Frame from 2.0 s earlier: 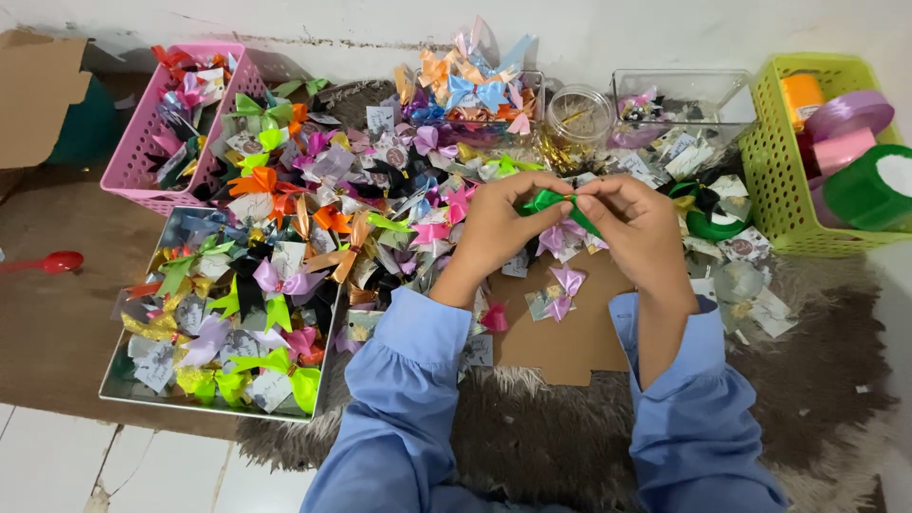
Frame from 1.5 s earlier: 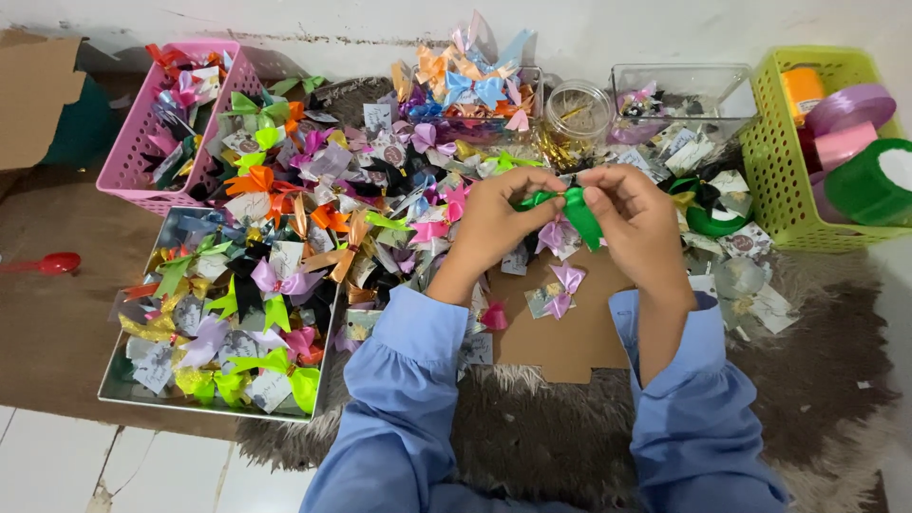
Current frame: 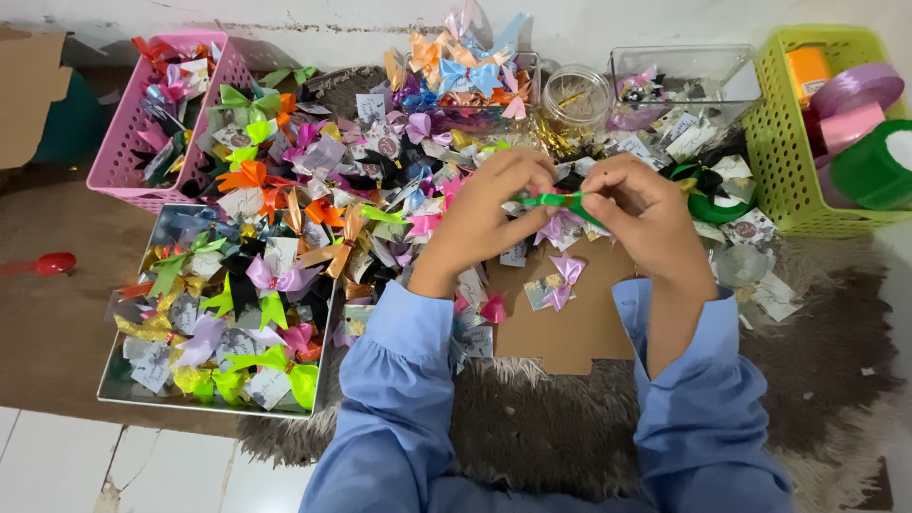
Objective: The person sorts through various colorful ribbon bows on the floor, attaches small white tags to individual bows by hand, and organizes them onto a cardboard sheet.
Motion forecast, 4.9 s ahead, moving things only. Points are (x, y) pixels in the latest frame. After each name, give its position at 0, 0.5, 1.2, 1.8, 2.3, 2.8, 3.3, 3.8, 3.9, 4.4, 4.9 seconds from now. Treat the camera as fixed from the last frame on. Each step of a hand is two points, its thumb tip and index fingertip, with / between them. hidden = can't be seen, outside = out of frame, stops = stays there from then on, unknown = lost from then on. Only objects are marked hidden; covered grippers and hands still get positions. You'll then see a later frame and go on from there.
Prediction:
green ribbon bow with gold tie: (567, 202) (581, 215) (578, 218) (552, 231) (573, 217) (571, 229) (581, 212) (567, 192) (567, 194) (569, 201) (572, 194)
left hand: (550, 209)/(549, 195) (573, 209)/(571, 210) (556, 208)/(556, 228) (535, 225)/(530, 229) (556, 213)/(555, 221) (550, 207)/(548, 226) (559, 212)/(566, 196) (563, 202)/(563, 175) (569, 206)/(565, 176) (570, 214)/(573, 184) (563, 202)/(565, 172)
right hand: (583, 198)/(589, 193) (610, 193)/(608, 202) (613, 194)/(611, 212) (566, 242)/(565, 226) (562, 231)/(567, 202) (563, 243)/(568, 217) (572, 227)/(577, 203) (582, 205)/(591, 186) (578, 203)/(588, 188) (594, 193)/(598, 180) (570, 212)/(576, 177)

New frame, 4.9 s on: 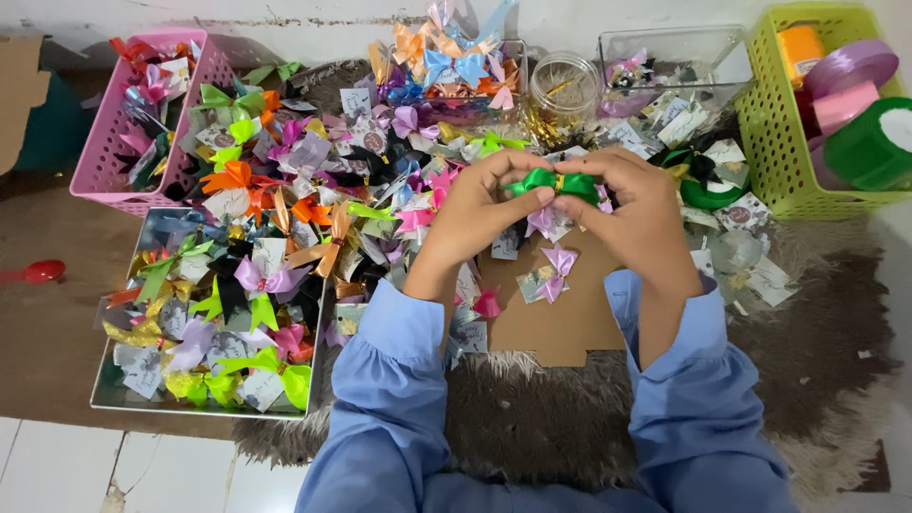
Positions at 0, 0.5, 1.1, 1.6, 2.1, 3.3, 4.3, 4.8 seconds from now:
green ribbon bow with gold tie: (559, 182) (551, 206) (556, 193) (549, 187) (546, 189) (545, 176) stops
white tag in clear packet with gold trinket: hidden hidden hidden hidden hidden hidden (735, 138) (722, 120)
left hand: (550, 192)/(551, 160) (532, 195)/(539, 188) (549, 214)/(547, 167) (551, 202)/(547, 176) (555, 204)/(558, 178) (539, 178)/(537, 160) stops
right hand: (558, 201)/(562, 165) (555, 212)/(550, 197) (557, 205)/(560, 187) (563, 195)/(567, 183) (573, 190)/(569, 189) (703, 174)/(730, 147) (763, 155)/(754, 166) (737, 132)/(742, 139)

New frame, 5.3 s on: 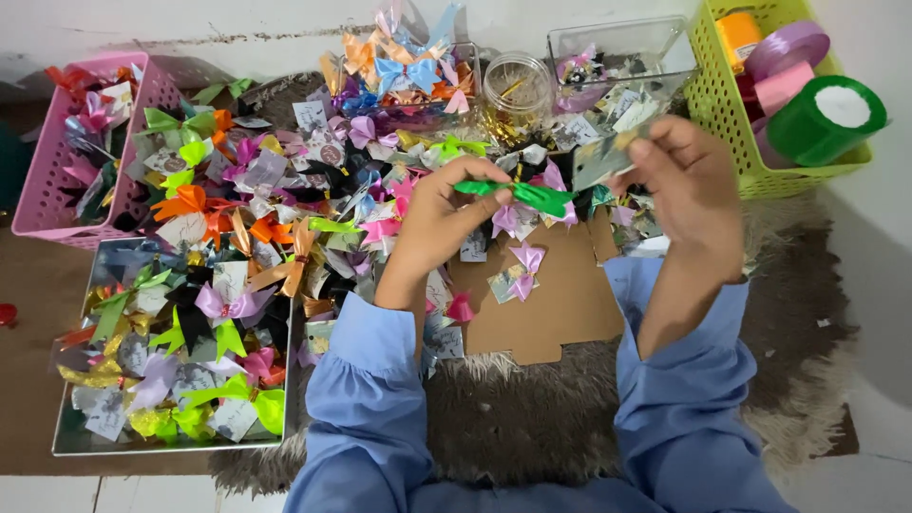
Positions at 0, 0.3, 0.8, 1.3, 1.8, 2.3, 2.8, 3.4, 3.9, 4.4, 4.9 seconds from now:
green ribbon bow with gold tie: (514, 191) (522, 216) (525, 227) (531, 216) (529, 200) (515, 191) (492, 181) (503, 173) (505, 175) (510, 183) (512, 194)
white tag in clear packet with gold trinket: (607, 157) (567, 186) (563, 194) (543, 197) (532, 209) (521, 220) (503, 222) (509, 210) (515, 213) (521, 218) (525, 222)
left hand: (505, 194)/(507, 179) (520, 224)/(527, 206) (522, 223)/(530, 219) (528, 216)/(529, 176) (519, 197)/(521, 188) (514, 198)/(513, 187) (502, 189)/(498, 186) (501, 179)/(495, 170) (508, 186)/(498, 150) (513, 195)/(511, 165) (518, 200)/(518, 181)
right hand: (633, 147)/(631, 148) (592, 163)/(581, 151) (580, 167)/(567, 147) (563, 178)/(551, 151) (563, 176)/(547, 160) (533, 195)/(534, 178) (510, 201)/(506, 183) (525, 195)/(529, 149) (530, 185)/(537, 147) (527, 181)/(525, 171) (533, 178)/(530, 180)

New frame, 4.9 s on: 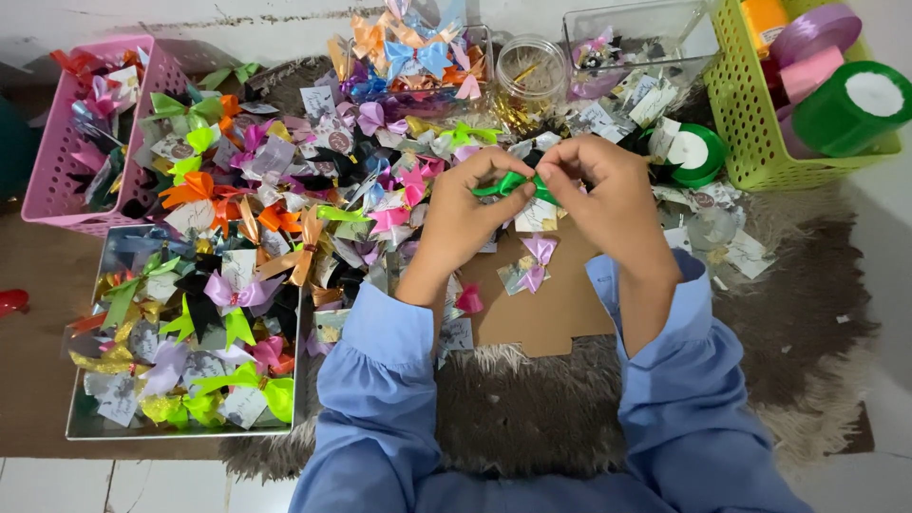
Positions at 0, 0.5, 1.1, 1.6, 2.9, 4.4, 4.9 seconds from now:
green ribbon bow with gold tie: (524, 184) (537, 171) (546, 178) (541, 171) (552, 156) (540, 191) (538, 185)
white tag in clear packet with gold trinket: (537, 212) (548, 203) (548, 209) (544, 205) (534, 185) (548, 210) (548, 207)
left hand: (531, 190)/(531, 170) (524, 180)/(520, 152) (518, 182)/(519, 172) (522, 182)/(510, 151) (516, 174)/(513, 169) (522, 190)/(523, 171) (518, 190)/(511, 158)
right hand: (547, 167)/(543, 170) (560, 159)/(558, 149) (537, 184)/(537, 165) (541, 191)/(542, 144) (549, 166)/(556, 141) (546, 174)/(551, 185) (548, 170)/(552, 167)

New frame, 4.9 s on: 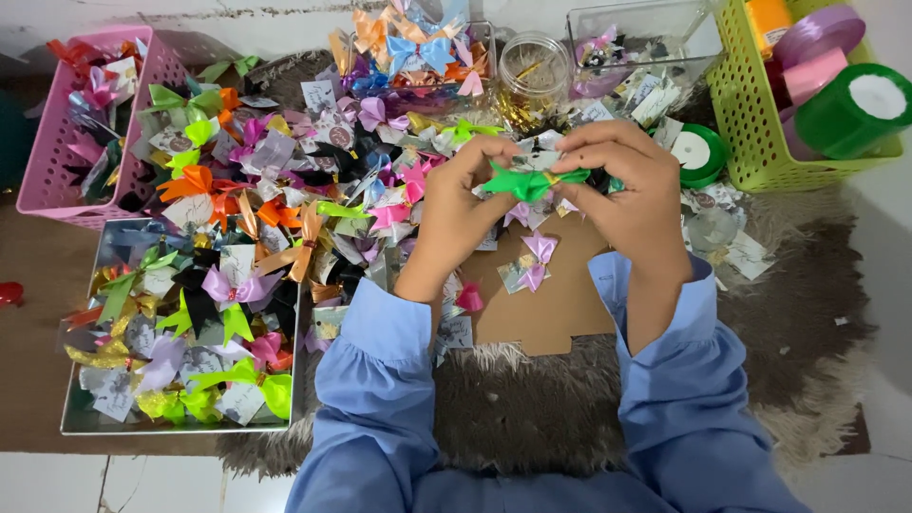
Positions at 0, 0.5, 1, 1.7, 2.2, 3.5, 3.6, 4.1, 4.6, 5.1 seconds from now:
green ribbon bow with gold tie: (542, 182) (539, 177) (889, 150) (546, 208) (513, 184) (473, 230) stops
white tag in clear packet with gold trinket: (549, 205) (545, 202) (819, 191) (735, 247) stops
bunch of white tags in clear packets: hidden hidden hidden hidden hidden (551, 281) (554, 278) (534, 292) (524, 318) (695, 217)
white printed tag: hidden hidden hidden hidden hidden hidden hidden (542, 308) (544, 348) (544, 348)
left hand: (520, 187)/(515, 155) (529, 188)/(534, 161) (518, 165)/(513, 134) (560, 217)/(555, 203) (509, 189)/(505, 180) (467, 230)/(461, 225) (464, 228)/(458, 223) (460, 226)/(454, 221) (460, 227)/(454, 221) (467, 232)/(463, 227)
right hand: (551, 168)/(556, 164) (552, 175)/(556, 168) (886, 157)/(904, 148) (574, 216)/(572, 201) (662, 86)/(683, 75) (565, 235)/(565, 227) (563, 236)/(563, 229) (562, 255)/(560, 255) (538, 274)/(551, 246) (701, 191)/(741, 166)

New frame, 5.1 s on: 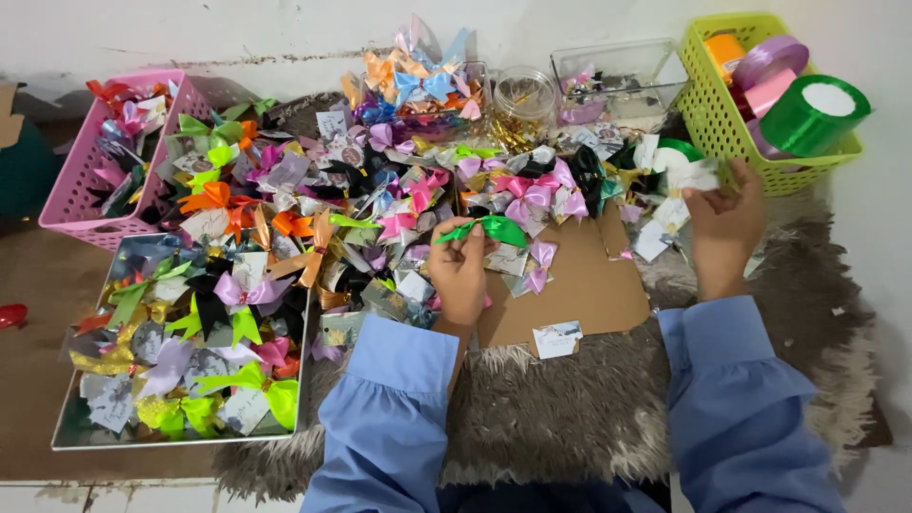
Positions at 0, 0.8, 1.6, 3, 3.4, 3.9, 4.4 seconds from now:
green ribbon bow with gold tie: (483, 227) (496, 230) (498, 226) (532, 254) (534, 254) (535, 253) (538, 260)
bunch of white tags in clear packets: (688, 175) (664, 182) stops
small grayish tag in clear packet: hidden (677, 217) hidden (557, 235) (557, 233) (557, 233) (564, 230)
left hand: (476, 230)/(472, 225) (489, 232)/(483, 217) (490, 231)/(488, 219) (543, 263)/(537, 237) (539, 260)/(536, 238) (548, 259)/(546, 243) (537, 267)/(539, 245)
right hand: (690, 189)/(722, 162) (658, 226)/(683, 222) (678, 187)/(683, 203) (553, 250)/(548, 238) (551, 251)/(550, 242) (553, 252)/(552, 246) (565, 238)/(560, 234)

